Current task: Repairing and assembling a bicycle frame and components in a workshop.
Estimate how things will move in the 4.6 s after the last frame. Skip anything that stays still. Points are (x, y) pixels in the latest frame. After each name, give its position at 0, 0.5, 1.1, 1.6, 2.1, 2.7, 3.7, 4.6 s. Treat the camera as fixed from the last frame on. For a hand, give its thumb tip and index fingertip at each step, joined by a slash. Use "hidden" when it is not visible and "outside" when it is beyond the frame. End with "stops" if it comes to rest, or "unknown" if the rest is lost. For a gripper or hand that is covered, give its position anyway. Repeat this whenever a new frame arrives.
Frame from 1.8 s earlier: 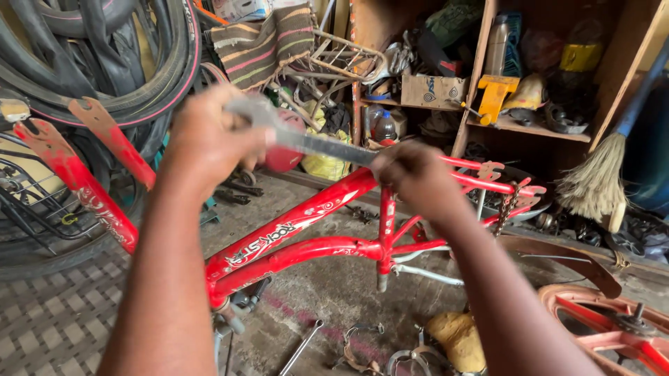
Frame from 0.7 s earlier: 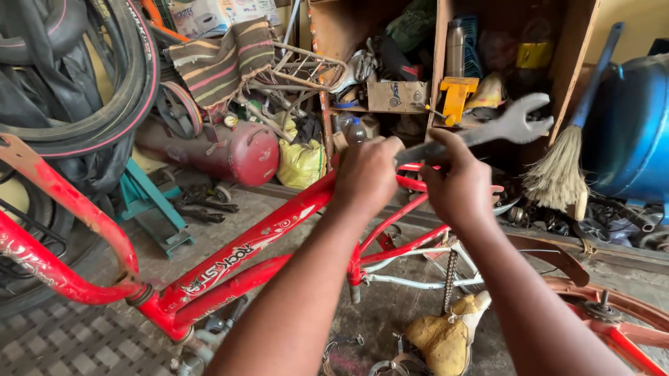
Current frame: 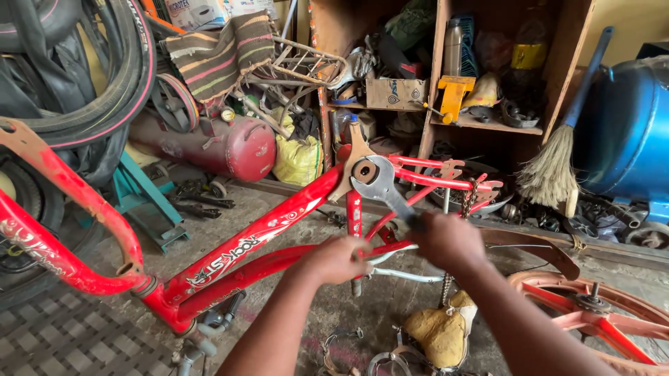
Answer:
large flat open-ended spanner: (402, 209) (328, 223) (272, 208) (312, 128) (357, 129) (354, 124) stops
left hand: (372, 264)/(368, 253) (304, 291)/(295, 280) (218, 243)/(220, 213) (289, 189)/(283, 193) (334, 172)/(325, 182) (337, 170)/(320, 184) stops
right hand: (406, 235)/(418, 228) (303, 246)/(310, 261) (355, 169)/(365, 175) (358, 186)/(378, 161) (354, 177)/(376, 162) (351, 172)/(375, 164) (343, 171)/(379, 168) (349, 162)/(371, 172)

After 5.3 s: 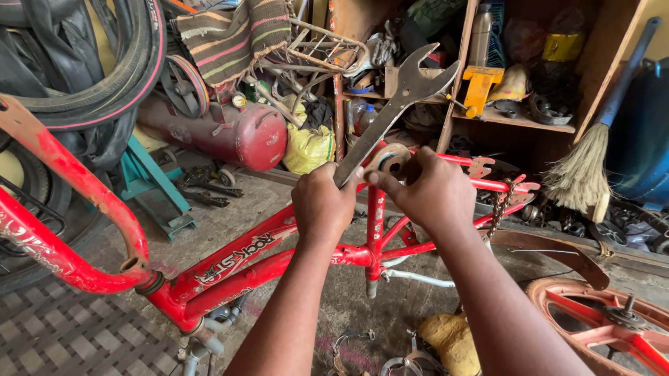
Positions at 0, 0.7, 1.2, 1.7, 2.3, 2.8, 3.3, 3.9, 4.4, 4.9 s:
right hand: (369, 180)/(416, 177) (374, 174)/(415, 156) (374, 167)/(406, 183) (367, 177)/(415, 175) (385, 162)/(407, 173) (401, 152)/(390, 187) (401, 153)/(408, 168) (391, 153)/(405, 173) (402, 151)/(393, 187) (395, 155)/(392, 177)

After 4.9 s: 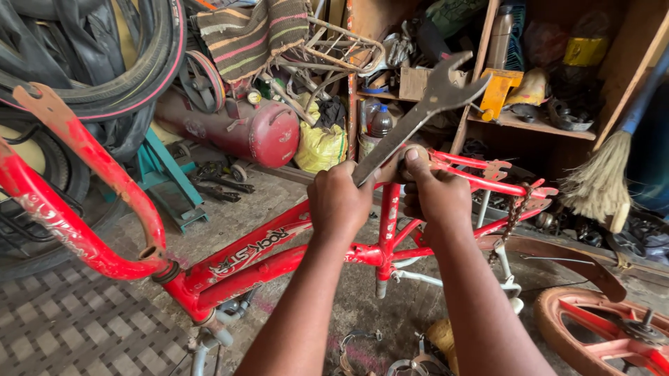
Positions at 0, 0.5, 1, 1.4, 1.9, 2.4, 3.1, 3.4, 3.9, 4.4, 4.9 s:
large flat open-ended spanner: (410, 125) (433, 153) (493, 198) (497, 251) outside (357, 331) (326, 345) stops
rusty three-pronged bracket plate: (393, 167) (425, 172) (434, 194) (440, 209) (437, 307) (413, 357) stops
round bottom bracket bearing cup: (410, 165) (423, 175) hidden hidden hidden (423, 356) (423, 316) (414, 298) (404, 220) (397, 217) (404, 208)
left hand: (378, 172)/(362, 182) (382, 187)/(372, 184) (402, 204)/(396, 189) (396, 232)/(402, 206) (367, 333)/(357, 319) (329, 344)/(327, 329) (412, 300)/(405, 320) (395, 270)/(412, 274) (391, 201)/(395, 183) (370, 205)/(391, 196) (382, 198)/(391, 181)
right hand: (411, 154)/(407, 176) (423, 171)/(415, 182) (455, 190)/(439, 182) (459, 198)/(442, 203) (442, 316)/(437, 306) (418, 353)/(419, 367) (431, 294)/(417, 301) (412, 278)/(410, 276) (414, 198)/(403, 153) (404, 195)/(391, 164) (422, 201)/(411, 175)

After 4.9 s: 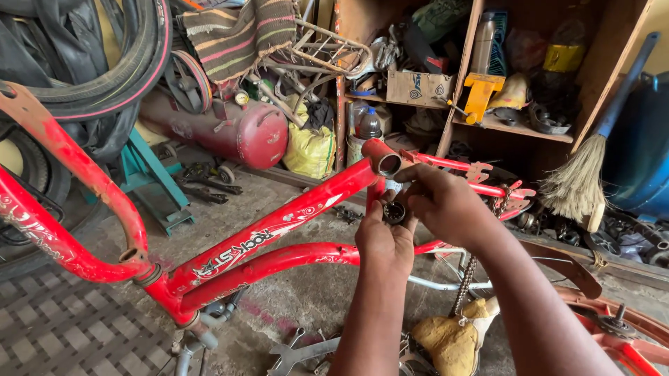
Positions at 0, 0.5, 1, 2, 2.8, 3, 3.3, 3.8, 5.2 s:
large flat open-ended spanner: (313, 351) (313, 351) (313, 351) (313, 351) (313, 351) (313, 351) (313, 351) (359, 339) outside
round bottom bracket bearing cup: (394, 212) (395, 192) (383, 187) (379, 182) (413, 344) outside outside outside outside
left hand: (371, 201)/(381, 184) (375, 189)/(389, 179) (362, 184)/(375, 178) (358, 182)/(371, 175) (385, 308)/(379, 326) (395, 358)/(387, 361) (406, 375)/(398, 362) (352, 346)/(350, 339) outside/(392, 373)
right hand: (412, 205)/(401, 179) (398, 209)/(393, 180) (387, 203)/(387, 181) (383, 200)/(377, 184) (400, 353)/(397, 329) outside outside (429, 353)/(430, 345) (411, 349)/(404, 340)

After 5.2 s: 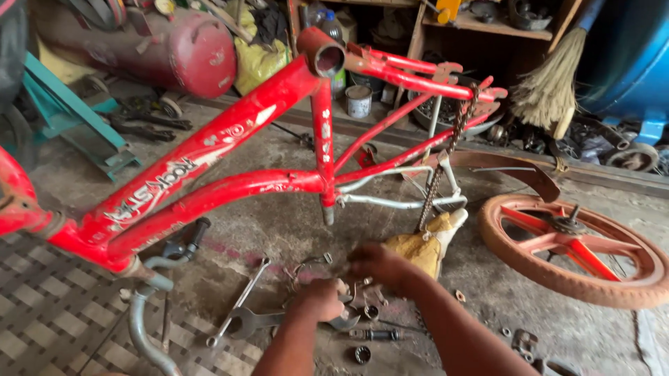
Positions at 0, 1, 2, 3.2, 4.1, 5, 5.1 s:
small silver spanner: hidden hidden outside (510, 204) (358, 232) (336, 234) (331, 236)
left hand: (342, 310)/(342, 292) (468, 230)/(463, 223) outside (433, 221)/(424, 211) (340, 217)/(341, 208) (340, 219)/(338, 208) (340, 220)/(334, 211)
right hand: (355, 268)/(350, 260) (508, 172)/(505, 164) outside (533, 228)/(520, 220) (357, 244)/(354, 250) (338, 234)/(328, 240) (338, 232)/(327, 237)

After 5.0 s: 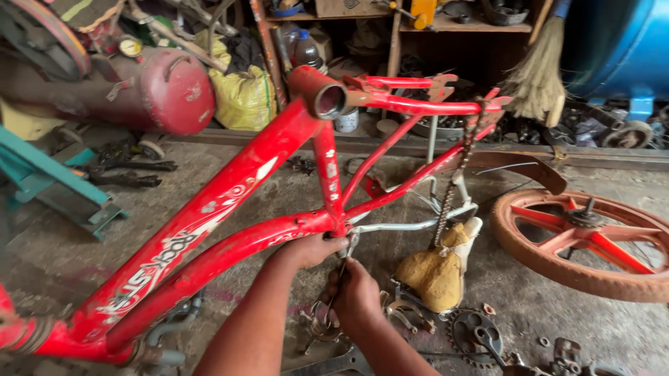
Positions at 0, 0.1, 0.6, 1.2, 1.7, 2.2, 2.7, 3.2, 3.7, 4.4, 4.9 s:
small silver spanner: (346, 261) (342, 264) (342, 256) (341, 258) (331, 274) (362, 258) (401, 236) (370, 213) (337, 271) (369, 220) (372, 255)
left hand: (347, 244)/(343, 231) (347, 244)/(339, 233) (352, 232)/(345, 226) (354, 241)/(350, 232) (359, 245)/(352, 235) (356, 243)/(348, 236) (357, 241)/(351, 233) (350, 220)/(354, 220) (342, 218)/(346, 219) (341, 216)/(348, 211) (338, 216)/(349, 223)
right hand: (349, 260)/(339, 268) (348, 259)/(338, 266) (343, 251)/(337, 264) (332, 255)/(329, 263) (310, 289)/(318, 279) (350, 269)/(361, 272) (410, 249)/(426, 245) (368, 204)/(373, 202) (305, 323)/(303, 314) (365, 230)/(364, 218) (367, 284)/(364, 266)

